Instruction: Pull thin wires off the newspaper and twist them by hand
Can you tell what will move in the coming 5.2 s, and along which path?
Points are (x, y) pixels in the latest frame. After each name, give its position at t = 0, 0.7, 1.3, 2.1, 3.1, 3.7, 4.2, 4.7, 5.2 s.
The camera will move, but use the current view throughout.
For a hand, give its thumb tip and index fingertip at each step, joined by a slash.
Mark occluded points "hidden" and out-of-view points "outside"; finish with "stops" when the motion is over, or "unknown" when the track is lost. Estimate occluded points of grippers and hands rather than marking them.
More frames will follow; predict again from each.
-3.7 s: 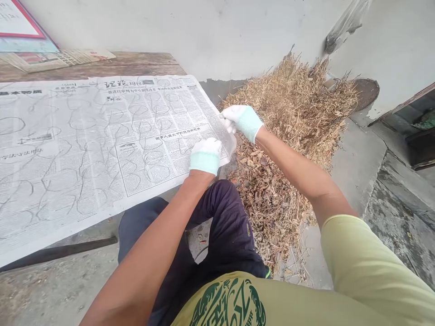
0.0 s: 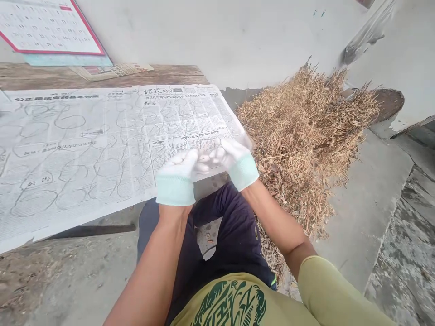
thin metal wire: (209, 152) (187, 219) (175, 208) (188, 215) (189, 216) (191, 211) (191, 214) (198, 214) (202, 220)
left hand: (197, 150)/(202, 152) (177, 199)/(179, 208) (174, 216)/(186, 214) (183, 223)/(198, 225) (180, 217)/(179, 249) (178, 215)/(190, 209) (189, 221)/(198, 216) (201, 224)/(204, 224) (202, 225)/(204, 218)
right hand: (219, 135)/(217, 141) (194, 197)/(216, 211) (193, 193)/(193, 207) (195, 210)/(185, 206) (207, 204)/(203, 204) (199, 214)/(199, 227) (201, 216)/(194, 221) (201, 220)/(200, 229) (204, 217)/(200, 226)

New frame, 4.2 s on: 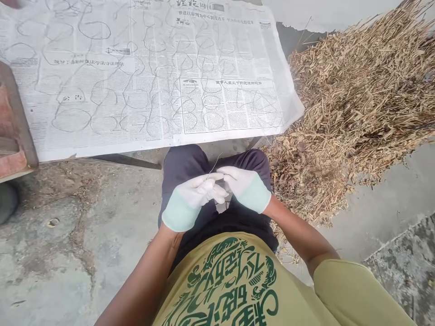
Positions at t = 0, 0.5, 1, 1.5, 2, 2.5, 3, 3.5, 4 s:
thin metal wire: (216, 172) (223, 174) (225, 181) (226, 176) (222, 173) (221, 175) (228, 171) (224, 174) (226, 174)
left hand: (215, 179)/(222, 176) (226, 186)/(226, 185) (223, 185)/(226, 179) (222, 182)/(224, 178) (220, 180)/(222, 184) (221, 180)/(224, 188) (212, 174)/(223, 178) (222, 178)/(223, 182) (222, 177)/(225, 183)
right hand: (225, 177)/(218, 180) (225, 181)/(222, 189) (227, 179)/(222, 185) (226, 179)/(221, 184) (226, 178)/(222, 180) (227, 177)/(223, 181) (239, 172)/(237, 180) (232, 176)/(233, 187) (232, 179)/(236, 191)

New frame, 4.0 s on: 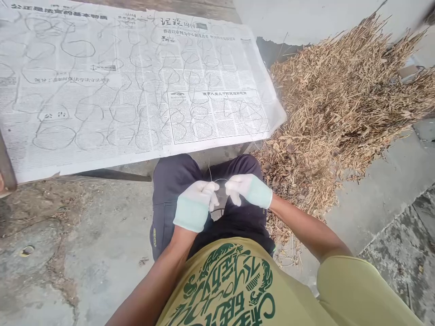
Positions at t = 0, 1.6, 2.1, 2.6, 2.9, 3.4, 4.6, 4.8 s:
thin metal wire: hidden hidden hidden hidden (265, 100) (250, 150) (228, 160) (223, 165)

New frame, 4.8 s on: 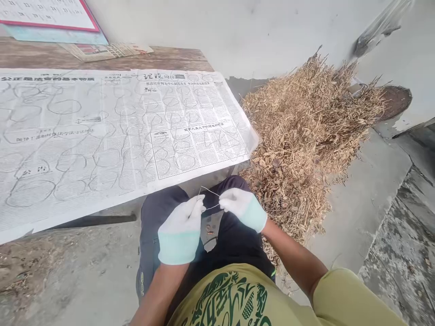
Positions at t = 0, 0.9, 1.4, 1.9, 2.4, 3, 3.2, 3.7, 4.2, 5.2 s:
thin metal wire: (209, 191) (198, 221) (195, 204) (197, 198) (194, 199) (198, 194) (199, 195) (204, 198) (207, 206) (201, 206)
left hand: (198, 203)/(201, 197) (182, 202)/(183, 193) (192, 206)/(208, 208) (189, 206)/(206, 209) (185, 206)/(202, 207) (201, 205)/(202, 201) (204, 206)/(205, 203) (202, 206)/(197, 197) (204, 217)/(204, 218) (200, 219)/(197, 222)
right hand: (218, 203)/(219, 203) (222, 203)/(226, 221) (217, 192)/(223, 210) (211, 197)/(203, 199) (208, 206)/(200, 201) (214, 196)/(205, 195) (209, 203)/(205, 202) (206, 208)/(203, 213) (210, 204)/(202, 209) (211, 208)/(206, 206)

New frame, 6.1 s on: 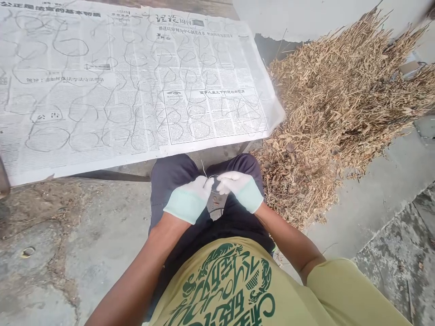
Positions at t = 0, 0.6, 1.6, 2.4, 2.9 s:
thin metal wire: (210, 177) (213, 179) (220, 186) (223, 202) (215, 180)
left hand: (208, 183)/(210, 182) (205, 171)/(211, 171) (217, 190)/(214, 196) (223, 195)/(220, 204) (214, 183)/(215, 186)
right hand: (220, 180)/(217, 179) (224, 176)/(219, 176) (220, 180)/(215, 183) (221, 182)/(219, 184) (221, 186)/(223, 194)

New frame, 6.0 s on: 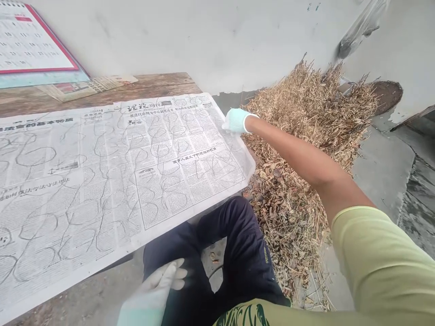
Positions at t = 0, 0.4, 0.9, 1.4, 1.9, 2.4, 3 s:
thin metal wire: hidden hidden hidden hidden (223, 135) (222, 156) (213, 168)
left hand: (176, 258)/(181, 262) (182, 267)/(185, 267) (179, 273)/(184, 271) (189, 265)/(193, 262) (193, 257)/(198, 254) (209, 181)/(198, 167) (210, 184)/(216, 179)
right hand: (224, 125)/(229, 127) (239, 153)/(234, 154) (239, 139)/(234, 139) (235, 143)/(231, 140) (231, 129)/(233, 134) (230, 148)/(235, 151) (222, 160)/(226, 163)

